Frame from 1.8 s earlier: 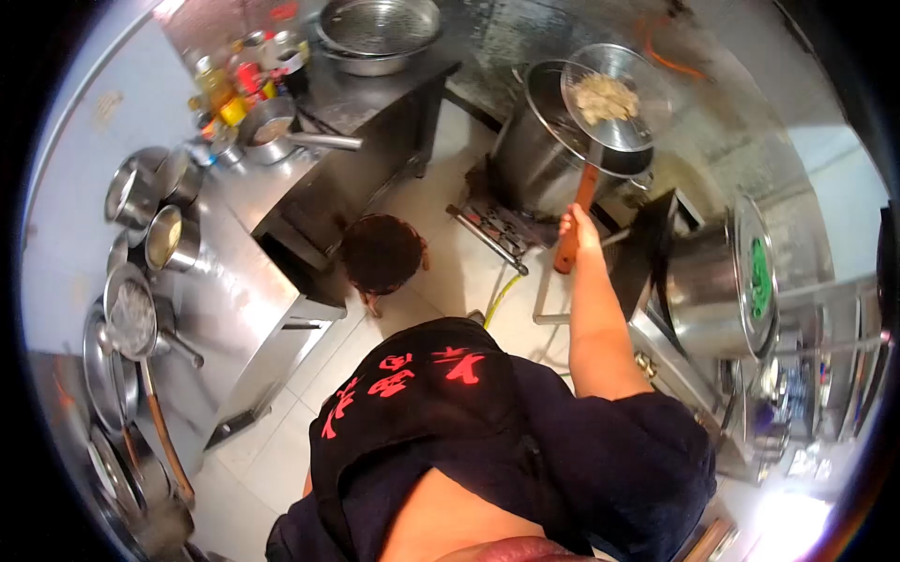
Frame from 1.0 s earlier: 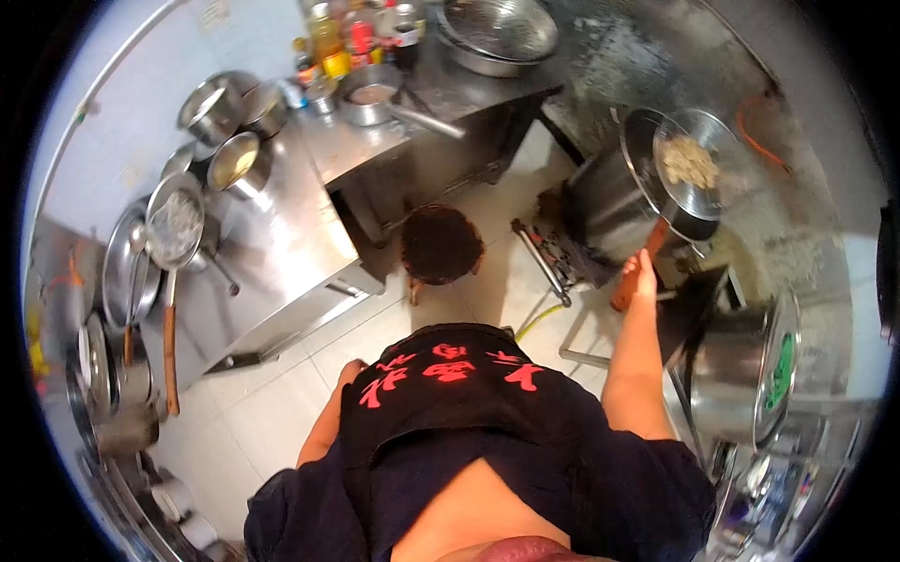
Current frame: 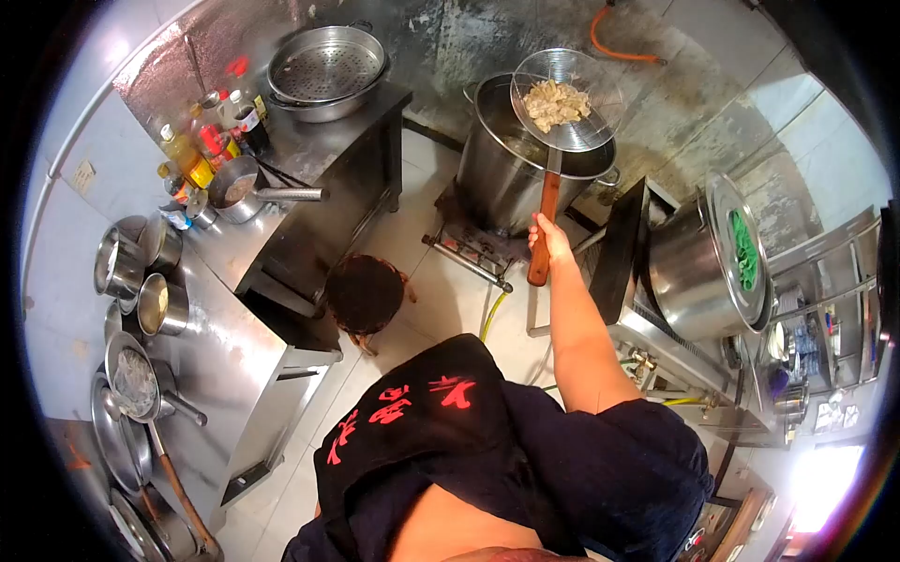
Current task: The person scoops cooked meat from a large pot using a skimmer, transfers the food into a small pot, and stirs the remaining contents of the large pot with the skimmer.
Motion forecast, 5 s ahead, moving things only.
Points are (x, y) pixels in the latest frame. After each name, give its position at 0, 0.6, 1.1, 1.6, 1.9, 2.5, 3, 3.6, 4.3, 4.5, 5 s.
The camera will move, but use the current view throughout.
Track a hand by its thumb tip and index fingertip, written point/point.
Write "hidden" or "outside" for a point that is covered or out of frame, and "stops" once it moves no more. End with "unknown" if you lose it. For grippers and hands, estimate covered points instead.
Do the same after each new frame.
wire skimmer with wooden handle: (562, 136) (557, 131) (560, 123) (563, 122) (566, 121) (562, 119) (547, 124) (526, 125) (559, 130) (559, 137) (536, 132)
small steel saucepan with long handle: (239, 190) (239, 190) (243, 186) (282, 159) (386, 102) (409, 91) (399, 83) (413, 75) (423, 75) (421, 76) (415, 77)
pile of cooked meat and ginger slices: (555, 104) (542, 99) (548, 95) (554, 95) (560, 93) (552, 99) (532, 113) (513, 112) (537, 122) (534, 131) (512, 122)
left hand: (348, 419)/(348, 428) (307, 273)/(329, 275) (282, 183)/(298, 182) (331, 226)/(329, 228) (407, 183)/(404, 183) (435, 151)/(432, 152) (421, 122)/(419, 124) (427, 103)/(427, 106) (445, 103)/(443, 109) (443, 103)/(442, 108) (439, 104)/(436, 109)
right hand: (539, 213)/(534, 217) (544, 211)/(538, 211) (568, 210)/(561, 211) (566, 205)/(560, 206) (562, 200)/(557, 200) (580, 176)/(577, 182) (577, 154)/(577, 159) (549, 158)/(550, 163) (609, 158)/(611, 161) (615, 161)/(616, 163) (578, 163)/(581, 167)

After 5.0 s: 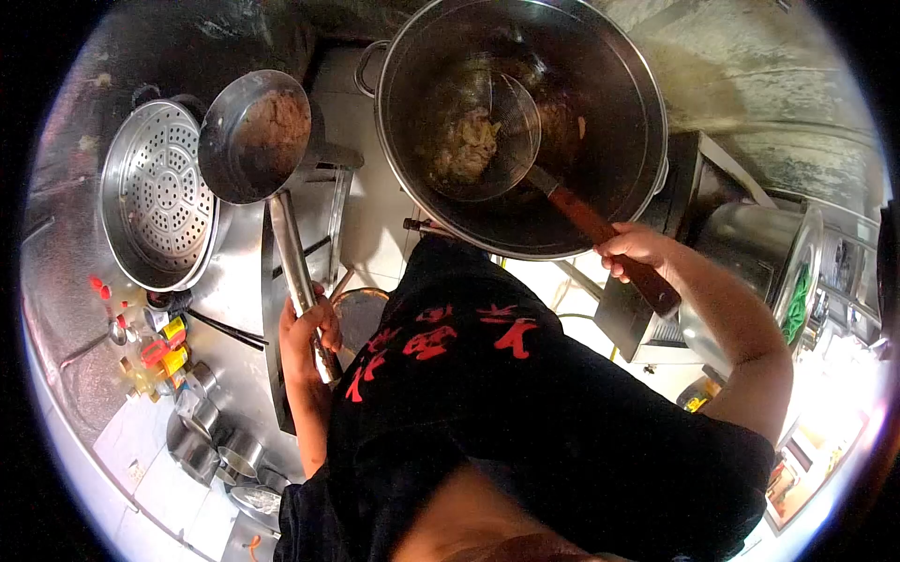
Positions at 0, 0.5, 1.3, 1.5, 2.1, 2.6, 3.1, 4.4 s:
wire skimmer with wooden handle: (516, 157) (532, 164) (500, 188) (494, 186) (527, 178) (537, 179) (538, 185) (570, 156)
small steel saucepan with long handle: (259, 138) (269, 137) (296, 86) (291, 83) (306, 80) (305, 87) (303, 104) (280, 123)
pile of cooked meat and ginger slices: (465, 146) (477, 125) (507, 147) (513, 156) (538, 140) (548, 140) (550, 145) (524, 135)
left hand: (319, 307)/(320, 288) (325, 320)/(326, 299) (301, 283)/(309, 261) (295, 276)/(306, 254) (307, 259)/(316, 241) (310, 273)/(319, 252) (317, 287)/(324, 268) (330, 295)/(336, 276)
right hand: (597, 250)/(600, 249) (601, 286)/(597, 284) (507, 271)/(500, 279) (508, 270)/(503, 273) (515, 261)/(514, 283) (535, 274)/(532, 282) (543, 261)/(533, 265) (688, 251)/(688, 242)

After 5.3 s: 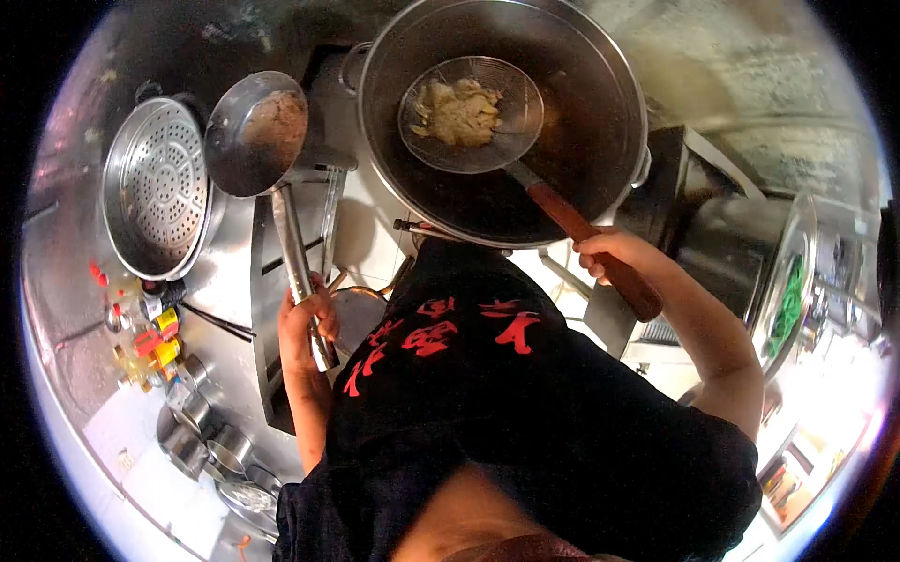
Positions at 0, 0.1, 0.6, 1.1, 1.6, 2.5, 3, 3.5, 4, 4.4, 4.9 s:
wire skimmer with wooden handle: (501, 150) (509, 158) (532, 173) (470, 175) (459, 162) (501, 165) (542, 182) (579, 200) (582, 187) (567, 181) (570, 186)
small steel saucepan with long handle: (259, 135) (263, 131) (285, 113) (291, 83) (309, 61) (268, 88) (278, 116) (313, 240) (358, 252) (362, 233) (352, 226)
pile of cooked meat and ginger slices: (458, 112) (472, 115) (499, 117) (475, 133) (479, 130) (492, 112) (508, 104) (544, 128) (555, 107) (518, 106) (528, 107)
left hand: (316, 297)/(320, 280) (314, 297)/(319, 278) (314, 289)/(322, 270) (287, 251)/(298, 235) (286, 223)/(299, 206) (281, 247)/(291, 231) (305, 277)/(312, 259) (385, 394)/(381, 371) (407, 397)/(402, 376) (398, 383)/(395, 359) (385, 377)/(385, 357)
right hand: (581, 247)/(585, 257) (585, 263)/(584, 267) (607, 321)/(598, 318) (503, 277)/(488, 280) (493, 259)/(485, 265) (533, 294)/(530, 302) (567, 389)/(576, 371) (586, 376)/(587, 361) (575, 361)/(576, 347) (575, 359)/(577, 346) (570, 365)/(575, 358)

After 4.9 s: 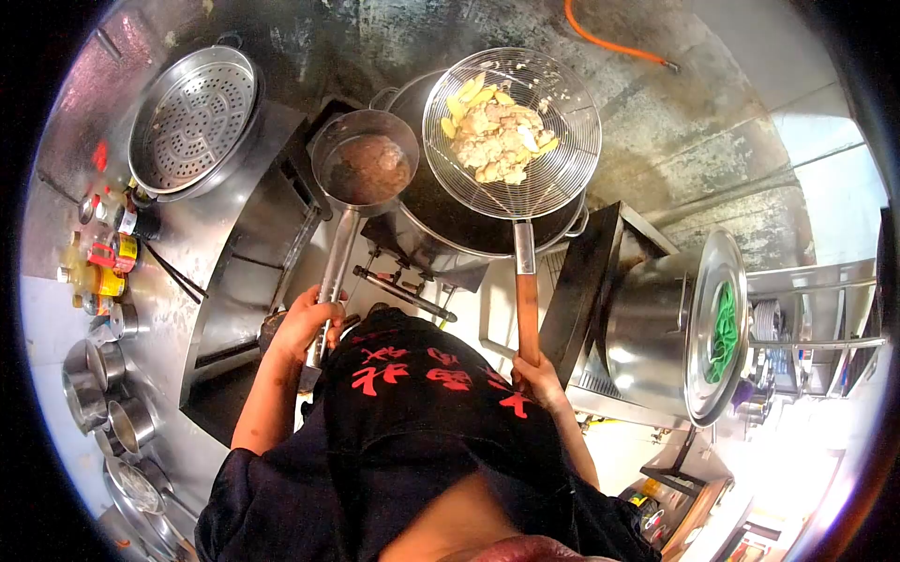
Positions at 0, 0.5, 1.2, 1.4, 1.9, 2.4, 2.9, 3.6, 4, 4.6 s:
wire skimmer with wooden handle: (519, 195) (523, 196) (527, 197) (528, 197) (525, 193) (524, 193) (528, 197) (504, 177) stops
small steel saucepan with long handle: (366, 162) (365, 161) (366, 160) (365, 160) (386, 152) (423, 150) (396, 149) (363, 150) (377, 150) (381, 149)
pile of cooked meat and ginger slices: (496, 133) (504, 134) (512, 133) (516, 131) (515, 131) (513, 133) (520, 137) (494, 128) (495, 127) (504, 129)
left hand: (339, 311)/(343, 298) (337, 308)/(342, 295) (337, 310)/(341, 295) (336, 310)/(340, 295) (343, 314)/(345, 296) (364, 310)/(365, 292) (344, 313)/(346, 297) (336, 309)/(337, 293) (341, 304)/(343, 287) (342, 299)/(343, 286)
right hand: (515, 359)/(518, 359) (511, 360)/(513, 361) (510, 359)/(513, 360) (512, 359)/(514, 359) (502, 354)/(504, 354) (499, 356)/(501, 353) (521, 358)/(514, 356) (502, 336)/(502, 338) (498, 338)/(498, 338) (494, 338)/(490, 332)

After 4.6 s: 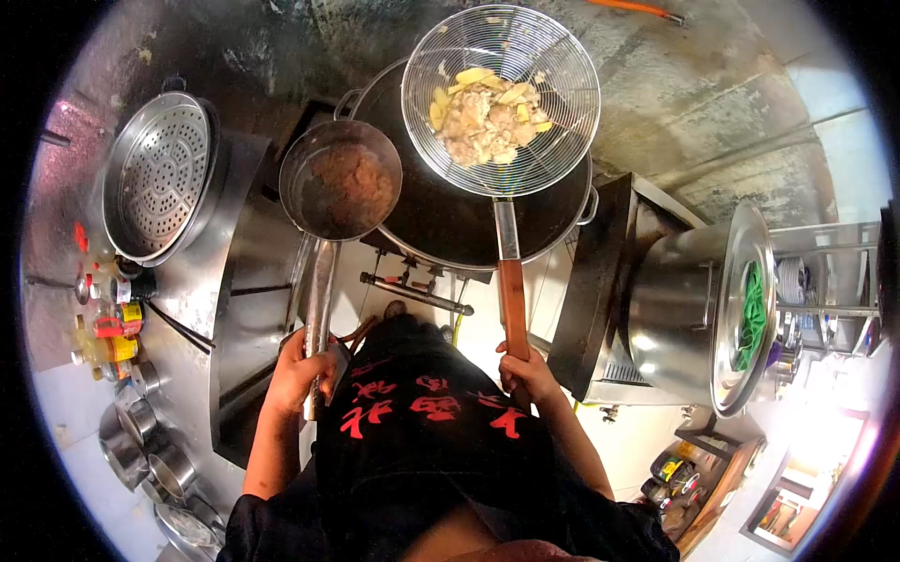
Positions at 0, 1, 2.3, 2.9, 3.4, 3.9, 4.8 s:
wire skimmer with wooden handle: (503, 174) (507, 180) (561, 159) (588, 155) stops
small steel saucepan with long handle: (340, 181) (349, 186) (408, 172) (472, 192) (470, 186) (468, 186) (486, 184)
pile of cooked meat and ginger slices: (487, 118) (493, 126) (539, 91) (529, 112) (525, 112) (522, 116) (504, 131)
left hand: (332, 359)/(330, 343) (336, 363)/(334, 345) (376, 311)/(378, 302) (439, 293)/(430, 305) (436, 290)/(427, 302) (428, 303)/(426, 297) (427, 307)/(429, 299)
right hand: (504, 360)/(500, 350) (505, 359)/(500, 345) (551, 396)/(544, 368) (539, 384)/(549, 360) (535, 378)/(541, 356) (533, 386)/(540, 363) (531, 384)/(538, 364)

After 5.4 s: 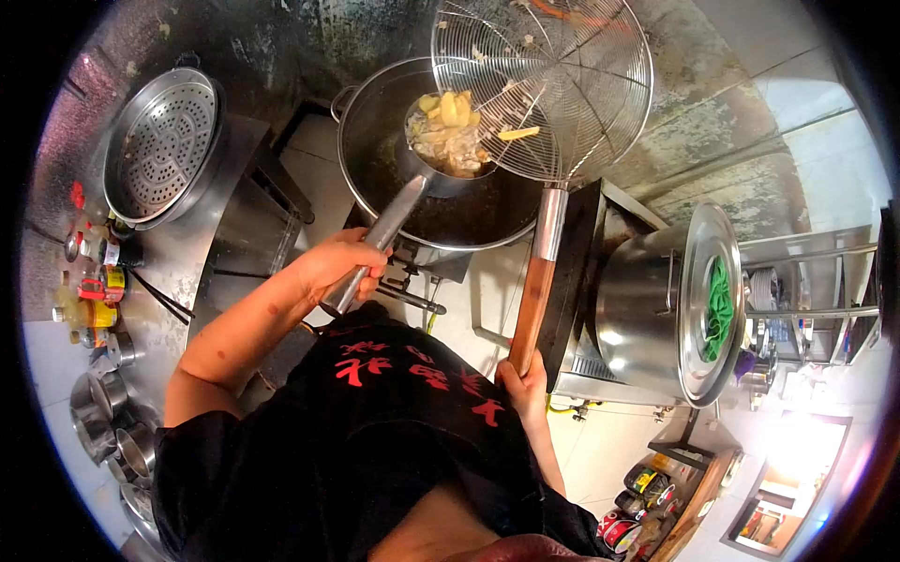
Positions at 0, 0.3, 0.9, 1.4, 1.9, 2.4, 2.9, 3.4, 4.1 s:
wire skimmer with wooden handle: (553, 153) (560, 138) (589, 146) (512, 163) (462, 187) (442, 196) (439, 187) (457, 166) (440, 117)
small steel saucepan with long handle: (450, 143) (455, 146) (380, 134) (295, 148) (187, 323) (162, 434) (156, 429) stops
pile of cooked meat and ginger slices: (449, 132) (449, 141) (378, 131) (293, 155) (189, 332) (161, 434) stops
left hand: (385, 261)/(388, 254) (388, 261)/(392, 255) (322, 278)/(329, 265) (295, 319)/(296, 297) (276, 433)/(272, 418) (225, 472)/(225, 463) (204, 460)/(208, 452) (204, 424)/(192, 411) (255, 319)/(258, 316)
right hand: (504, 361)/(512, 344) (524, 356)/(530, 350) (533, 345)/(538, 337) (512, 331)/(516, 327) (508, 311)/(501, 298) (481, 302)/(472, 302) (476, 299)/(466, 296) (508, 304)/(508, 292) (524, 226)/(518, 187)

